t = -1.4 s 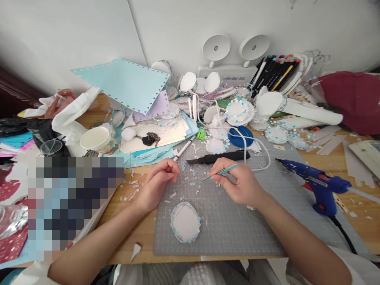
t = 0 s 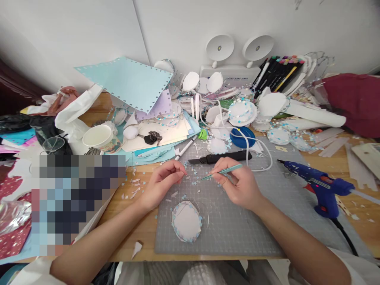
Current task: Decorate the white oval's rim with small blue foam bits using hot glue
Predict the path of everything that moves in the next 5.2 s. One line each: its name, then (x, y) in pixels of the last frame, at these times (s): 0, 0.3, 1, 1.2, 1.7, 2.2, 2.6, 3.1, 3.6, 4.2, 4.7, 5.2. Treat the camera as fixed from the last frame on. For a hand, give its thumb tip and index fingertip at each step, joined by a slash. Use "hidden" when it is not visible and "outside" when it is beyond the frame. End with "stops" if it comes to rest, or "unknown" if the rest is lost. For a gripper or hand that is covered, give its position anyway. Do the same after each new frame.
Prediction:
teal tweezers: (224, 172) (223, 165) (226, 161) (237, 154) (225, 164) (219, 170) (219, 170) (219, 170) (195, 200) (179, 196) (177, 199) (178, 202)
blue hot glue gun: (319, 183) (319, 183) (319, 183) (319, 183) (319, 183) (319, 183) (319, 183) (319, 183) (319, 183) (319, 183) (320, 185) (280, 151)
small blue foam bit: hidden (197, 174) hidden hidden hidden (192, 179) (192, 179) (194, 180) hidden hidden hidden (188, 172)
left hand: (185, 172)/(186, 176) (194, 182)/(195, 175) (194, 182)/(192, 186) (190, 179)/(189, 185) (188, 177)/(188, 173) (192, 182)/(195, 183) (192, 183)/(194, 184) (192, 183)/(194, 185) (190, 185)/(182, 202) (184, 180)/(177, 191) (185, 186)/(174, 193) (186, 191)/(171, 196)
right hand: (214, 174)/(214, 177) (220, 165)/(220, 167) (227, 158)/(226, 162) (237, 152)/(239, 156) (224, 162)/(224, 165) (217, 168)/(217, 170) (217, 170)/(216, 172) (217, 167)/(217, 170) (194, 200)/(188, 205) (287, 219)/(300, 216) (299, 194)/(323, 199) (254, 161)/(265, 167)

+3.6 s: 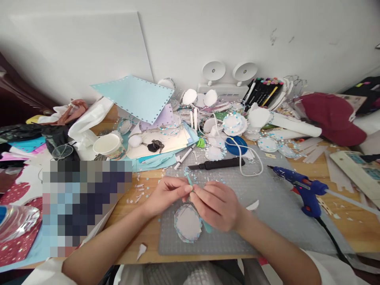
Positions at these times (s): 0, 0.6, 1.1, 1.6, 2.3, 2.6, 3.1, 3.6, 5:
teal tweezers: (197, 199) (182, 198) (180, 201) (181, 203) stops
blue hot glue gun: (302, 185) (302, 185) (302, 186) (266, 157) (229, 168) (229, 168) (229, 168) (229, 168) (301, 183)
left hand: (192, 186)/(185, 203) (186, 183)/(180, 193) (187, 188)/(177, 195) (189, 193)/(175, 197) (190, 197)/(177, 198) (190, 197)/(176, 198) (189, 197)/(176, 198) (189, 198)/(176, 199) (189, 192)/(175, 197)
right hand: (196, 199)/(191, 205) (276, 215)/(284, 210) (287, 195)/(306, 198) (246, 165)/(255, 171) (229, 174)/(236, 181) (228, 173)/(236, 181) (228, 173)/(234, 180) (227, 173)/(235, 181) (291, 188)/(308, 196)

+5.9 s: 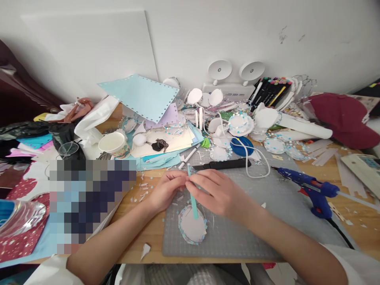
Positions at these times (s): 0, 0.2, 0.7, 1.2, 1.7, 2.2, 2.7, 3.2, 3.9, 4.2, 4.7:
white oval with blue-dotted rim: (192, 224) (192, 224) (193, 224) (203, 196) (201, 197) (201, 199) stops
teal tweezers: (192, 195) (200, 193) (233, 163) (231, 171) (229, 172) (226, 174) (225, 173) (224, 174) (223, 174) (219, 174) (240, 159)
small blue foam bit: hidden hidden (209, 172) (208, 181) (206, 183) (204, 185) (203, 185) (202, 185) (203, 187) hidden hidden
left hand: (190, 178)/(178, 190) (194, 177)/(187, 191) (200, 206)/(198, 208) (199, 184)/(188, 194) (200, 184)/(183, 195) stops
right hand: (195, 189)/(188, 187) (200, 189)/(196, 192) (230, 164)/(231, 162) (226, 172)/(229, 169) (224, 174)/(227, 173) (220, 176)/(223, 173) (219, 175)/(222, 173) (219, 176)/(222, 174) (218, 174)/(221, 172) (216, 175)/(219, 173) (238, 159)/(240, 158)

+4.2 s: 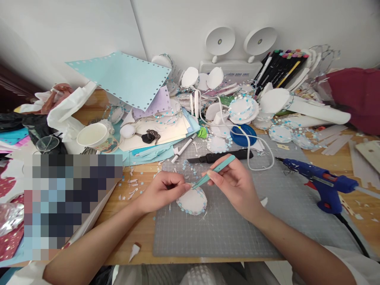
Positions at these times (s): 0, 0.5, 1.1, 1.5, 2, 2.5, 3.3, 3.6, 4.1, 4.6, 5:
white oval with blue-dotted rim: (192, 199) (192, 200) (197, 214) stops
teal tweezers: (214, 171) (240, 153) (227, 162) (220, 168) (219, 169) (215, 167) (217, 167) (219, 165) (219, 168) (215, 167) (215, 166)
small pale blue foam bit: hidden hidden hidden hidden hidden hidden hidden (191, 171) (190, 175) (191, 178) (191, 181)
left hand: (191, 185)/(173, 196) (191, 185)/(172, 196) (193, 197)/(181, 206) (184, 180)/(190, 180) (172, 167)/(180, 167) (174, 169)/(182, 170) (176, 169)/(182, 171) (184, 173)/(186, 172) (189, 177)/(189, 177) (190, 180)/(191, 179) (190, 182)/(190, 183)
right hand: (210, 172)/(214, 170) (237, 153)/(240, 151) (217, 164)/(221, 162) (212, 169)/(214, 170) (211, 169)/(212, 170) (207, 168)/(208, 169) (207, 167)/(211, 169) (216, 163)/(222, 165) (215, 168)/(223, 168) (214, 165)/(222, 168) (217, 163)/(223, 166)

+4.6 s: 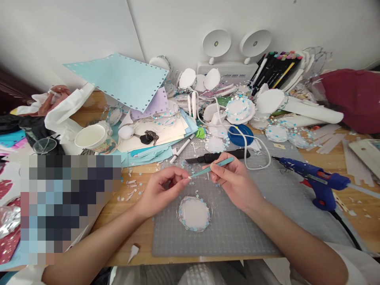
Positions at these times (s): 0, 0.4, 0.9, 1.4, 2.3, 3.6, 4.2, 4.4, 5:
teal tweezers: (213, 167) (213, 165) (216, 168) (217, 169) (224, 180) (167, 202) (168, 206) stops
blue hot glue gun: (315, 178) (315, 178) (315, 178) (315, 178) (315, 178) (312, 177) (309, 154) (244, 156) (232, 163)
small pale blue foam bit: (189, 177) (189, 180) (191, 179) (192, 180) hidden hidden hidden (182, 176) (188, 174)
left hand: (188, 180)/(189, 179) (188, 182)/(188, 183) (189, 182)/(189, 183) (190, 183)/(190, 184) (178, 172)/(189, 184) (178, 170)/(175, 191) (183, 176)/(176, 196) (185, 180)/(176, 199) (187, 183)/(176, 202)
right hand: (211, 165)/(220, 168) (214, 162)/(221, 166) (213, 168)/(220, 169) (213, 168)/(220, 169) (215, 179)/(216, 184) (306, 190)/(308, 187) (276, 160)/(298, 165) (236, 165)/(249, 170) (230, 170)/(241, 179)

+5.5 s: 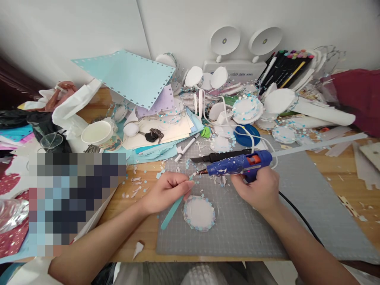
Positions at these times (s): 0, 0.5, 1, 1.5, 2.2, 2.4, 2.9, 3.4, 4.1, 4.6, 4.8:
white oval with blue-dotted rim: (199, 213) (199, 213) (199, 213) (199, 213) (199, 213) (199, 213) (199, 213) (199, 208) stops
teal tweezers: (175, 207) (175, 206) (175, 207) (174, 207) (176, 204) (177, 199) (238, 152) (224, 161) (217, 166) stops
blue hot glue gun: (239, 163) (238, 163) (238, 163) (340, 170) (333, 186) stops
small pale blue foam bit: (194, 174) (194, 174) (193, 174) hidden hidden hidden hidden (204, 181) (199, 188) stops
left hand: (194, 182)/(182, 201) (194, 183)/(182, 201) (194, 183)/(182, 201) (190, 180)/(185, 200) (188, 174)/(188, 194) (184, 170)/(182, 187) (188, 178)/(182, 192) (191, 192)/(183, 200) stops
right hand: (236, 170)/(248, 177) (237, 170)/(248, 180) (236, 169)/(248, 182) (309, 173)/(319, 177) (281, 217)/(272, 196) (198, 198)/(184, 188) (225, 154)/(225, 153) (217, 162)/(218, 164) (210, 169)/(212, 170) stops

